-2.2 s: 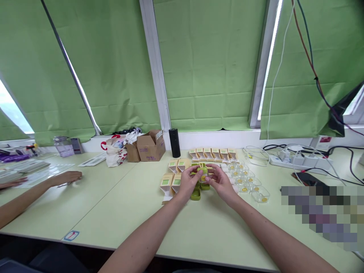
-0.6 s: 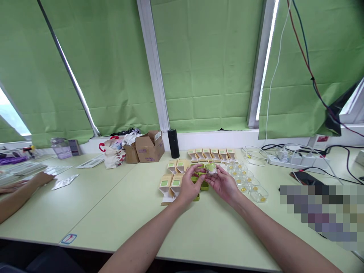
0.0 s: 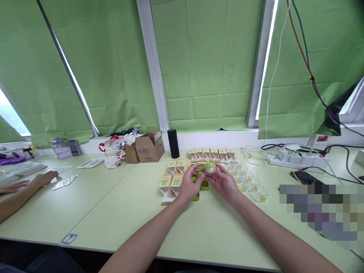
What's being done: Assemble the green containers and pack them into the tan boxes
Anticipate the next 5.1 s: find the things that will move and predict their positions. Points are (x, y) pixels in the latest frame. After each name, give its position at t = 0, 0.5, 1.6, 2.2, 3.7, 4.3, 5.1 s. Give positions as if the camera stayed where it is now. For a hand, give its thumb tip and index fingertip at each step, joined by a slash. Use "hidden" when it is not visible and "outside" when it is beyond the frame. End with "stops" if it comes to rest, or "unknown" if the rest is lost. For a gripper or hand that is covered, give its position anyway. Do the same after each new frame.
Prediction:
clear container with green lid: (209, 168) (205, 170) (213, 195) stops
small tan box with green label: (191, 154) (191, 154) (191, 154) (191, 154) (191, 149) (213, 160) (212, 166)
left hand: (205, 174)/(203, 165) (208, 176)/(201, 162) (214, 206)/(216, 192) (213, 197)/(210, 185) (188, 157)/(192, 148) (194, 196)/(210, 182) (204, 172)/(202, 160)
right hand: (215, 166)/(212, 163) (207, 173)/(214, 161) (222, 164)/(223, 159) (221, 165)/(221, 161) (220, 166)/(219, 163) (219, 159)/(213, 164) (211, 173)/(211, 159)

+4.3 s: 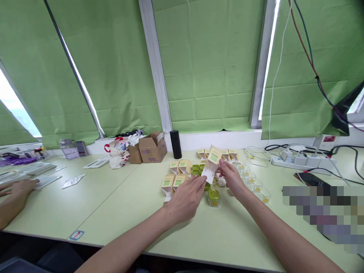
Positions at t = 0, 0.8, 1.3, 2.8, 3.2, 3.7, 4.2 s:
small tan box with green label: (213, 160) (213, 166) (207, 177) (204, 172) stops
left hand: (196, 196)/(211, 182) (205, 173)/(203, 160) (197, 174)/(200, 171) (199, 172)/(197, 164) (204, 177)/(202, 168) stops
right hand: (219, 159)/(215, 164) (212, 174)/(212, 159) (216, 174)/(213, 161) (215, 175)/(208, 169) (212, 177)/(209, 167) stops

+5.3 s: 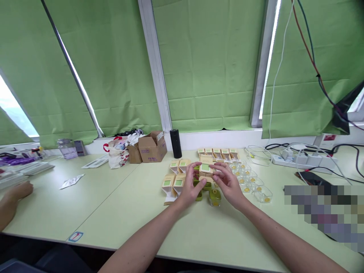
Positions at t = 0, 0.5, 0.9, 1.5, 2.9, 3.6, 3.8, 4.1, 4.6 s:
clear container with green lid: (214, 197) (214, 197) (214, 197) (214, 197) (214, 197) (214, 197) (215, 197) (220, 188) (230, 168)
small tan box with green label: (206, 171) (204, 170) (204, 171) (206, 170) (201, 164) (200, 170) (202, 172) (204, 174) (216, 191)
left hand: (207, 179)/(201, 165) (204, 177)/(199, 166) (203, 176)/(199, 167) (207, 177)/(203, 166) (202, 172)/(197, 162) (200, 172)/(194, 163) (202, 176)/(196, 166) (201, 177)/(197, 167) (212, 197)/(210, 183)
right hand: (214, 175)/(210, 167) (212, 179)/(208, 169) (210, 181)/(208, 169) (211, 177)/(209, 169) (213, 179)/(211, 161) (214, 198)/(213, 193) (217, 202)/(215, 196) (223, 191)/(220, 187) (230, 168)/(229, 163)

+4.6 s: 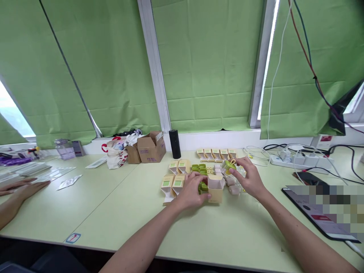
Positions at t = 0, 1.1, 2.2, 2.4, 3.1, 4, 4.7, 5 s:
clear container with green lid: (229, 168) (229, 168) (216, 179) (216, 180) (214, 189) (213, 192) stops
left hand: (211, 197)/(209, 183) (211, 186)/(214, 181) (205, 188)/(209, 174) (205, 189)/(209, 173) (204, 189)/(208, 173) (203, 190)/(208, 173) (203, 188)/(209, 173) (202, 186)/(209, 173)
right hand: (229, 168)/(228, 164) (229, 168)/(228, 164) (219, 182)/(214, 172) (220, 181)/(215, 173) (218, 192)/(215, 187) (216, 188)/(217, 193) (217, 185)/(217, 193) (224, 177)/(220, 177)

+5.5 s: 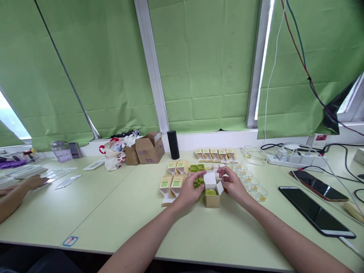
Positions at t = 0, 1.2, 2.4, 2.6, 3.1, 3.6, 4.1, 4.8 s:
left hand: (204, 186)/(206, 173) (207, 189)/(206, 176) (205, 189)/(207, 186) (204, 188)/(207, 186) (208, 191)/(208, 192) (205, 194)/(207, 195) (206, 190)/(208, 194) (200, 188)/(210, 183)
right hand: (222, 184)/(218, 174) (214, 185)/(215, 174) (218, 182)/(216, 181) (216, 187)/(216, 188) (218, 193)/(217, 193) (220, 195)/(220, 197) (219, 196)/(220, 198) (222, 196)/(215, 185)

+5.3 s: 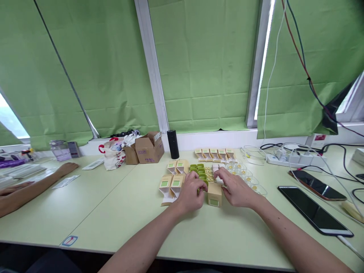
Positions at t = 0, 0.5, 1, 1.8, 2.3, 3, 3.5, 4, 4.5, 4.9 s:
small tan box with green label: (214, 194) (215, 194) (216, 195) (190, 153) stops
left hand: (201, 191)/(207, 193) (209, 191)/(212, 183) (216, 199)/(215, 190) (194, 154)/(193, 150) (191, 158)/(193, 153) (197, 159)/(195, 155) (193, 161)/(196, 155) (193, 172)/(196, 174) (193, 198)/(190, 200) (190, 201)/(190, 203)
right hand: (228, 189)/(217, 181) (232, 183)/(221, 176) (231, 182)/(221, 172) (227, 182)/(217, 171) (225, 182)/(216, 171) (221, 190)/(210, 181) (220, 194)/(210, 186) (215, 196)/(212, 199) (214, 199)/(210, 201) (210, 199)/(207, 194)

